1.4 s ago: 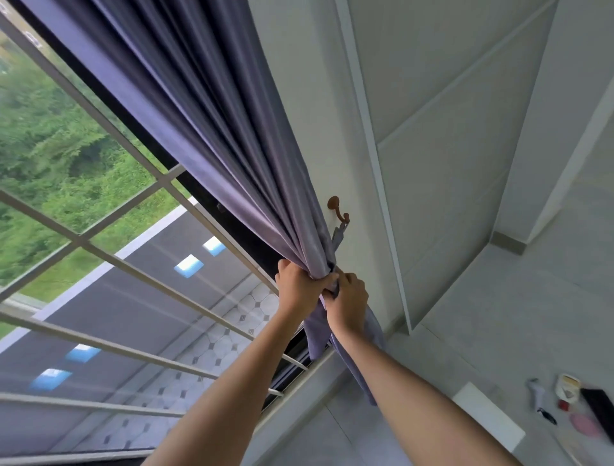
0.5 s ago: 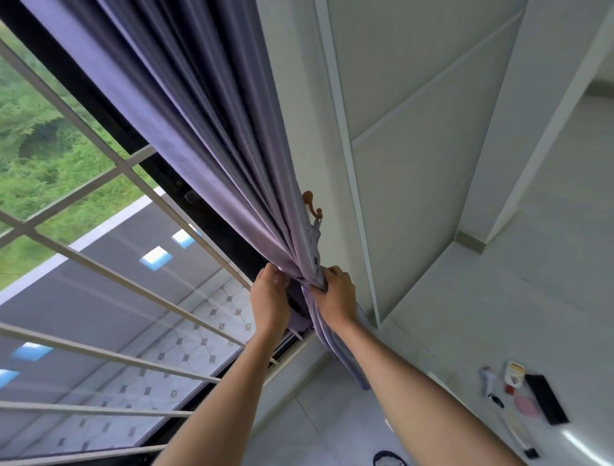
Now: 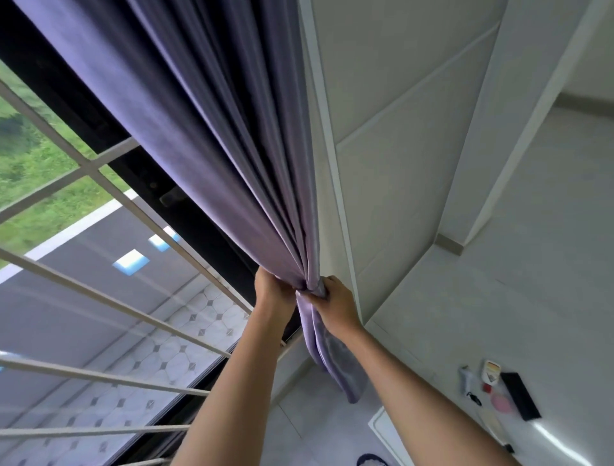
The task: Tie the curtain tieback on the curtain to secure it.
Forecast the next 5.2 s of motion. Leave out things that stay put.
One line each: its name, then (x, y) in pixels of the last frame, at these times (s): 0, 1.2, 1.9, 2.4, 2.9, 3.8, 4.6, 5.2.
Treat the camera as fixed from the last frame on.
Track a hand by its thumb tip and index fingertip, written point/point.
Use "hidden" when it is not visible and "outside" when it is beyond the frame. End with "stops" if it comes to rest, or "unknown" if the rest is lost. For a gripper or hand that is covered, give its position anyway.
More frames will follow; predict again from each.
purple curtain: (240, 154) (228, 148) (188, 160) (213, 167) (205, 174) (228, 157) (202, 165) (222, 179)
purple fabric tieback: (298, 252) (298, 252) (298, 252) (293, 278) (285, 283) (311, 249) (373, 318) (325, 349)
left hand: (283, 260)/(288, 257) (323, 289)/(309, 281) (298, 289)/(290, 285) (298, 289)/(291, 284) (289, 288)/(279, 290) (307, 286)/(294, 282) (295, 292)/(281, 284) (303, 297)/(279, 285)
right hand: (302, 291)/(312, 292) (307, 293)/(305, 287) (319, 262)/(311, 268) (301, 256)/(306, 259) (289, 251)/(278, 244) (309, 215)/(313, 204) (362, 304)/(358, 299) (309, 355)/(315, 364)

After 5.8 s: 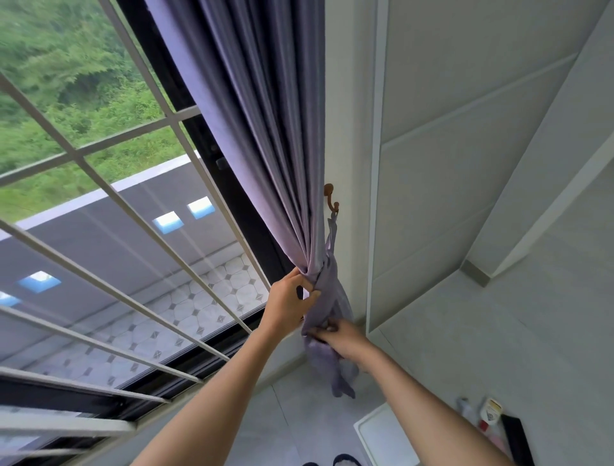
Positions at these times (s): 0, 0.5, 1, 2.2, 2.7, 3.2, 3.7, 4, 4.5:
purple curtain: (276, 154) (281, 162) (275, 162) (271, 145) (285, 149) (274, 136) (272, 134) (258, 127) (240, 124)
purple fabric tieback: (324, 303) (312, 286) (311, 281) (319, 259) (312, 267) (303, 263) (302, 256) (318, 237) (313, 228)
left hand: (319, 293)/(314, 295) (295, 287)/(301, 284) (294, 273)/(293, 270) (325, 283)/(313, 257) (326, 277)/(310, 249) (325, 263)/(298, 254) (314, 264)/(299, 261) (315, 266)/(301, 259) (308, 263)/(292, 254)
right hand: (312, 333)/(317, 334) (314, 293)/(318, 284) (318, 291)/(319, 286) (342, 261)/(333, 265) (329, 253)/(325, 256) (324, 251)/(320, 247) (316, 230)/(318, 227) (322, 238)/(338, 240) (343, 203)/(341, 200)

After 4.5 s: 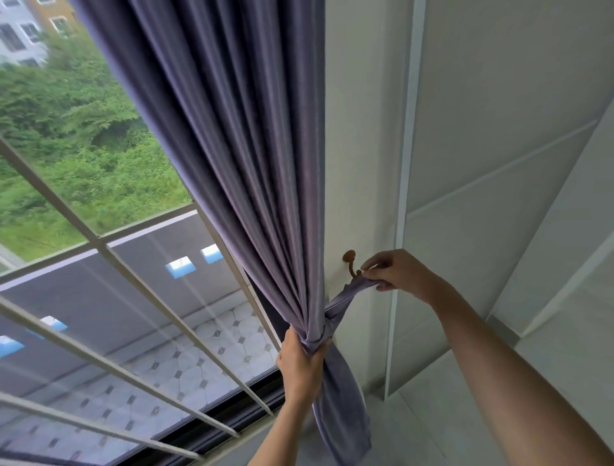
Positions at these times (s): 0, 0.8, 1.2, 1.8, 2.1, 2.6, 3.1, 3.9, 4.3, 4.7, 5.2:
purple curtain: (261, 192) (268, 196) (272, 202) (271, 205) (270, 206) (303, 215) (312, 214) (321, 206) (311, 218) (311, 210) (305, 226)
purple fabric tieback: (337, 309) (337, 306) (336, 310) (335, 312) (339, 358) stops
left hand: (327, 340)/(310, 328) (325, 337)/(308, 331) (326, 338)/(309, 333) (326, 336)/(308, 332) (334, 347)/(310, 328) (309, 381)/(316, 381) (335, 371)/(324, 372) (338, 384)/(333, 380) (324, 379)/(329, 383) (336, 384)/(324, 358) (318, 379)/(320, 388)
right hand: (366, 274)/(363, 272) (356, 273)/(350, 267) (353, 275)/(349, 273) (357, 288)/(356, 292) (335, 365)/(335, 349) (350, 373)/(347, 380) (341, 391)/(348, 391) (362, 377)/(362, 378) (368, 378)/(361, 369) (353, 375)/(372, 336) (354, 377)/(349, 373)

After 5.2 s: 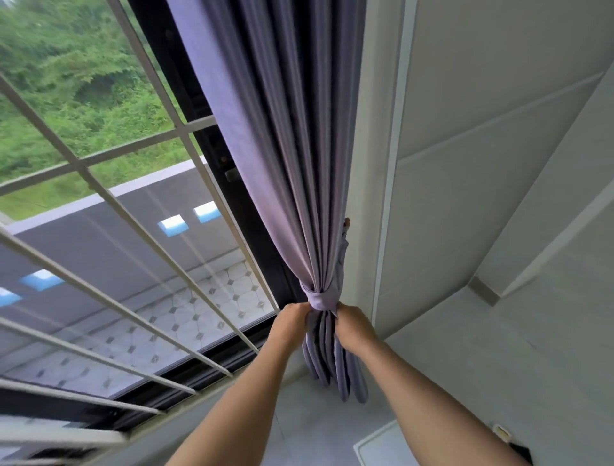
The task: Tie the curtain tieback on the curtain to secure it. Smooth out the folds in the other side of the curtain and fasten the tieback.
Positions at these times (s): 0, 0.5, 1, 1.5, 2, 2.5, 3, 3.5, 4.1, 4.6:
purple curtain: (296, 168) (304, 175) (319, 144) hidden hidden hidden hidden hidden hidden hidden
left hand: (305, 318)/(307, 326) (307, 324)/(310, 323) (194, 357)/(193, 355) unknown
right hand: (339, 317)/(335, 314) (348, 329)/(349, 313) (211, 375)/(231, 363) outside unknown

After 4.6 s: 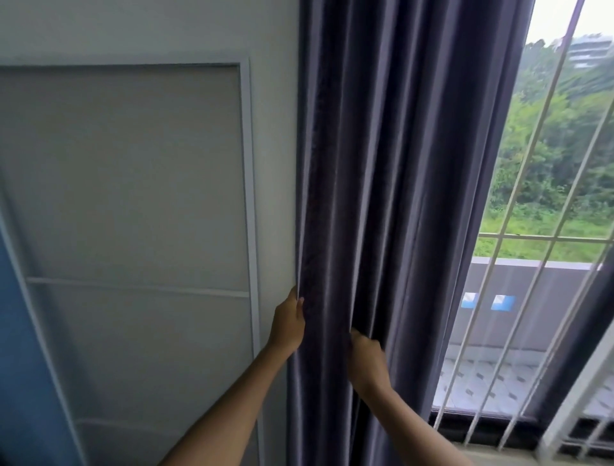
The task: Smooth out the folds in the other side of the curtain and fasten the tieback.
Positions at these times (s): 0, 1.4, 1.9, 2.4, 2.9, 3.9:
purple curtain: (384, 226) (390, 251) (390, 235) (394, 232) (391, 236) (382, 232)
left hand: (299, 296)/(304, 281) (324, 282)/(327, 288) (323, 283)/(312, 305) (325, 290)/(309, 309) (319, 297)/(321, 305) (324, 311)/(318, 315)
right hand: (352, 341)/(340, 340) (328, 392)/(319, 376) (372, 236)/(397, 213) (351, 347)/(345, 330) (327, 354)/(324, 340) (395, 228)/(422, 191)

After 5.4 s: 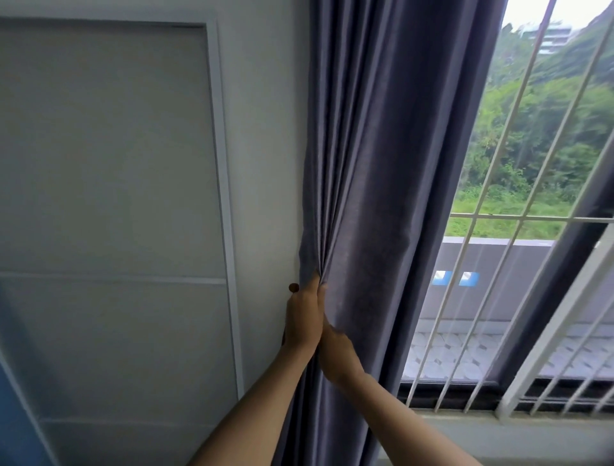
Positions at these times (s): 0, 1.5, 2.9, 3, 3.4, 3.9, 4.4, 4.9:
purple curtain: (374, 216) (368, 220) (368, 225) (358, 225) (336, 221) (340, 220) (349, 218) (354, 224)
left hand: (324, 282)/(320, 272) (330, 289)/(332, 286) (333, 302)/(323, 305) (331, 297)/(321, 304) (330, 281)/(325, 289) (344, 287)/(339, 295) (355, 280)/(327, 253) (352, 286)/(343, 294)
right hand: (318, 338)/(310, 311) (326, 321)/(327, 304) (409, 284)/(403, 268) (393, 303)/(381, 283) (330, 312)/(326, 296) (320, 325)/(321, 323) (344, 332)/(335, 311) (361, 363)/(351, 364)

